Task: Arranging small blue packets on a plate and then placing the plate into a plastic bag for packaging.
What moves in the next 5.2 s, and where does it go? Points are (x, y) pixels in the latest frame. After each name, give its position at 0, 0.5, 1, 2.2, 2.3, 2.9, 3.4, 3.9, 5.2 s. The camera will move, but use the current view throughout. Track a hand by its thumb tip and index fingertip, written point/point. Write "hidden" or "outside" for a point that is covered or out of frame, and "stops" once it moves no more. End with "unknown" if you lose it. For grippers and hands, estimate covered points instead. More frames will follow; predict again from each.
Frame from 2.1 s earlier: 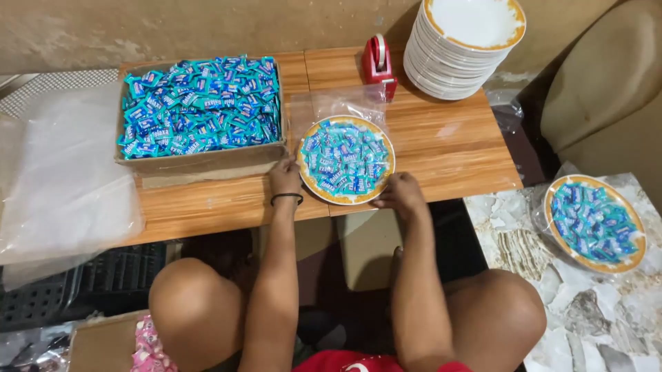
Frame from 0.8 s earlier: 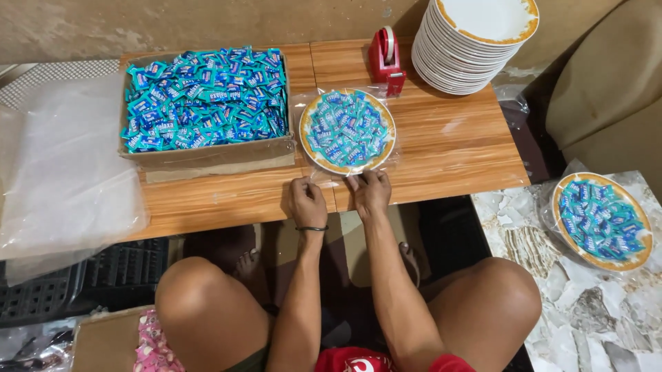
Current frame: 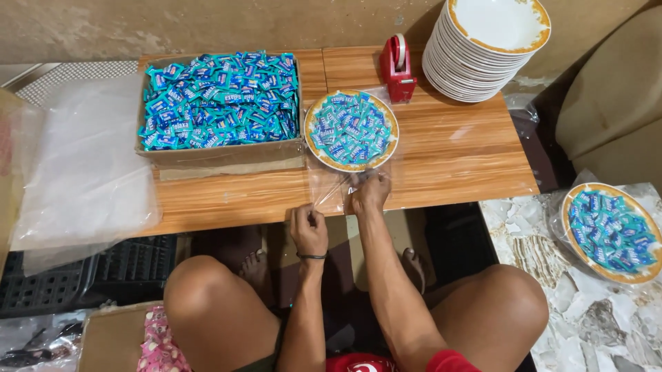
gold-rimmed plate full of blue packets: (352, 130) (349, 129) (356, 124) (353, 124) (353, 124) (358, 129) (371, 137) (373, 137) (439, 89)
clear plastic bag: (350, 149) (348, 152) (351, 156) (360, 157) (360, 156) (360, 140) (372, 139) (374, 139) (438, 90)
left hand: (313, 211)/(314, 206) (319, 198)/(305, 199) (299, 209)/(301, 212) (315, 160)/(314, 163) (316, 158)/(314, 163) (311, 155)/(310, 155) (312, 163)/(313, 162) (345, 175)/(340, 179) (363, 126)/(370, 136)
right hand: (369, 169)/(377, 169) (367, 156)/(373, 161) (370, 152)/(377, 157) (398, 150)/(400, 151) (395, 152)/(394, 155) (410, 153)/(407, 151) (418, 166)/(418, 163) (422, 163)/(421, 156) (487, 105)/(481, 98)

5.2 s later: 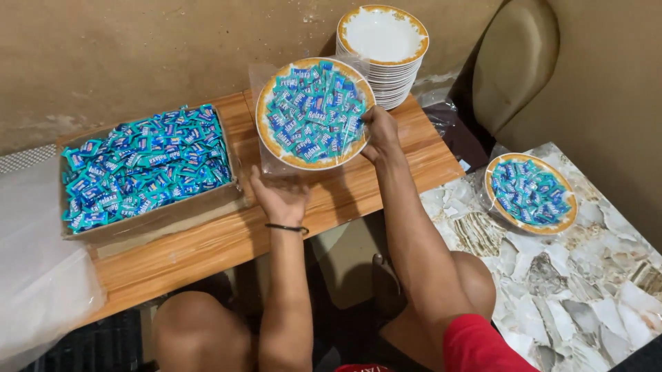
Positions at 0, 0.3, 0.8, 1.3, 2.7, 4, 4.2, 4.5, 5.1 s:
gold-rimmed plate full of blue packets: (316, 114) (332, 104) (348, 86) (405, 73) (453, 204) stops
clear plastic bag: (312, 116) (328, 108) (347, 84) (403, 71) (450, 201) stops
white gold-rimmed plate: (383, 35) (383, 35) (383, 35) (383, 35) (373, 17) (279, 98) (257, 142) (216, 162) (66, 198)
left hand: (253, 163)/(271, 167) (244, 140)/(273, 136) (300, 88)/(299, 85) (372, 91)/(358, 64) (346, 46)/(333, 36) (255, 134)/(239, 115) (249, 175)/(231, 160) (222, 185)/(210, 169) (54, 209)/(61, 207)
right hand: (368, 117)/(365, 110) (385, 100)/(379, 95) (393, 96)/(389, 80) (452, 89)/(447, 70) (410, 34)/(423, 33) (326, 98)/(330, 83) (306, 138)/(309, 123) (284, 161)/(292, 149) (239, 153)/(236, 119)

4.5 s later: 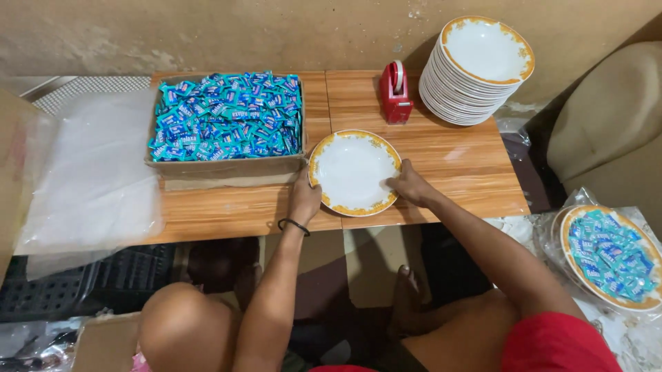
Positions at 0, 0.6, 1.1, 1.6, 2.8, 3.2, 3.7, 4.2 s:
white gold-rimmed plate: (356, 173) (307, 199) (307, 199) (307, 199) (362, 212) (347, 207) (342, 211) (339, 210)
cardboard box of blue packets: (228, 123) (228, 123) (245, 122) (288, 113) (344, 107) stops
clear plastic bag: (95, 170) (95, 170) (95, 170) (95, 170) (95, 170) (95, 170) (107, 185) (112, 186)
left hand: (319, 186)/(310, 166) (172, 162)/(176, 161) (164, 144)/(167, 145) (218, 138)/(220, 135) (323, 194)/(323, 181) (309, 186)/(308, 177) (158, 208)/(128, 204) (159, 162)/(155, 171)
right hand: (385, 182)/(395, 172) (345, 160)/(356, 127) (304, 167)/(308, 156) (344, 153)/(352, 144) (398, 191)/(405, 192) (384, 191)/(390, 183) (372, 188)/(380, 171) (365, 184)/(374, 163)

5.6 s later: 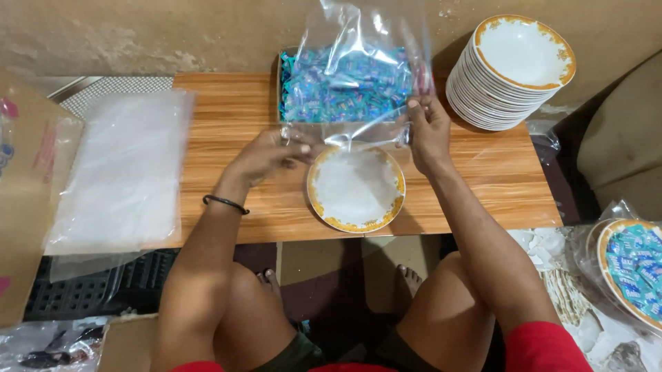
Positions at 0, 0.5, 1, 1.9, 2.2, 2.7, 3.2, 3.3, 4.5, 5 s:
white gold-rimmed plate: (356, 187) (356, 187) (356, 187) (356, 187) (356, 187) (358, 187) (363, 189) (363, 191) (355, 205) (361, 223)
clear plastic bag: (357, 72) (353, 77) (350, 91) (335, 85) (342, 85) (350, 96) (355, 96) (353, 98) (348, 138) (343, 155)
left hand: (307, 149)/(308, 144) (310, 117)/(274, 100) (309, 113)/(306, 130) (319, 128)/(309, 120) (316, 137)/(301, 133) (320, 149)/(327, 150) (325, 150)/(330, 144) (321, 141)/(326, 136) (302, 177)/(302, 173) (292, 211)/(296, 213)
right hand: (414, 100)/(410, 99) (393, 123)/(391, 129) (368, 130)/(399, 101) (382, 128)/(388, 115) (390, 136)/(393, 135) (399, 146)/(404, 145) (395, 155)/(402, 147) (395, 171)/(398, 150) (392, 188)/(391, 183) (401, 202)/(397, 203)

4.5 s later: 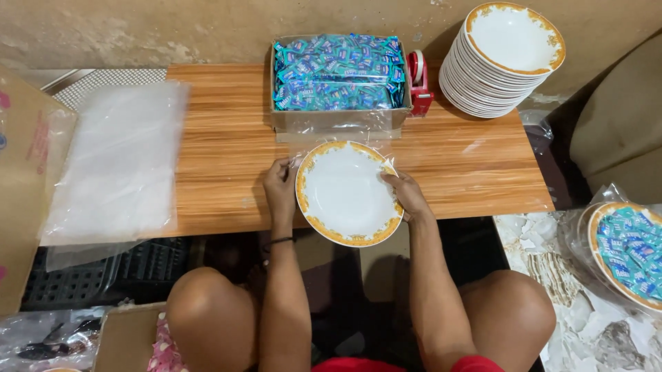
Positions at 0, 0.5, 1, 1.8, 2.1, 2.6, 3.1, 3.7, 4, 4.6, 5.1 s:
white gold-rimmed plate: (350, 193) (356, 211) (362, 192) (375, 200) (369, 162) (366, 145) (352, 158) (348, 175) stops
clear plastic bag: (341, 124) (337, 141) (347, 139) (353, 154) (362, 160) (363, 146) (350, 157) (348, 169) stops
left hand: (297, 165)/(297, 161) (287, 199)/(291, 201) (315, 170)/(319, 155) (294, 142)/(281, 118) (304, 152)/(306, 146) (329, 166)/(325, 153) (299, 176)/(305, 176) (308, 165)/(303, 162) (306, 164)/(302, 151) (302, 173)/(294, 159) (309, 171)/(302, 162)
right hand: (386, 177)/(385, 173) (395, 190)/(391, 191) (400, 181)/(402, 171) (411, 173)/(412, 165) (416, 160)/(417, 153) (413, 156)/(415, 151) (389, 155)/(394, 155) (384, 166)/(385, 164) (384, 165)/(394, 156) (385, 180)/(392, 181) (382, 180)/(393, 178)

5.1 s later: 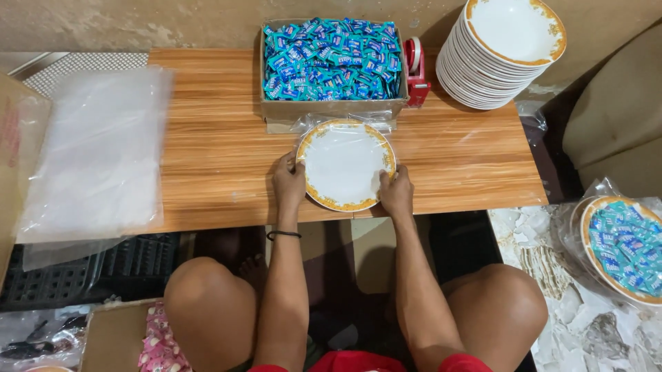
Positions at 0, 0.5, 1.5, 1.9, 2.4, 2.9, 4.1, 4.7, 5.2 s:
few small blue packets: hidden hidden hidden (296, 80) (313, 109) (330, 180) (340, 180) (335, 165) (335, 162)
few small blue packets: hidden hidden hidden (379, 81) (376, 78) (361, 184) (358, 160) stops
left hand: (303, 164)/(296, 155) (301, 137)/(297, 128) (298, 80)/(300, 68) (305, 88)/(304, 73) (319, 111)/(319, 102) (330, 181)/(334, 174) (366, 216)/(345, 191) (355, 210)/(340, 178) (367, 203)/(349, 183)
right hand: (379, 174)/(390, 171) (400, 139)/(396, 142) (373, 82)/(365, 77) (382, 85)/(378, 78) (381, 78)/(379, 79) (372, 184)/(366, 187) (365, 209)/(357, 186) (353, 212)/(351, 181) (359, 202)/(357, 177)

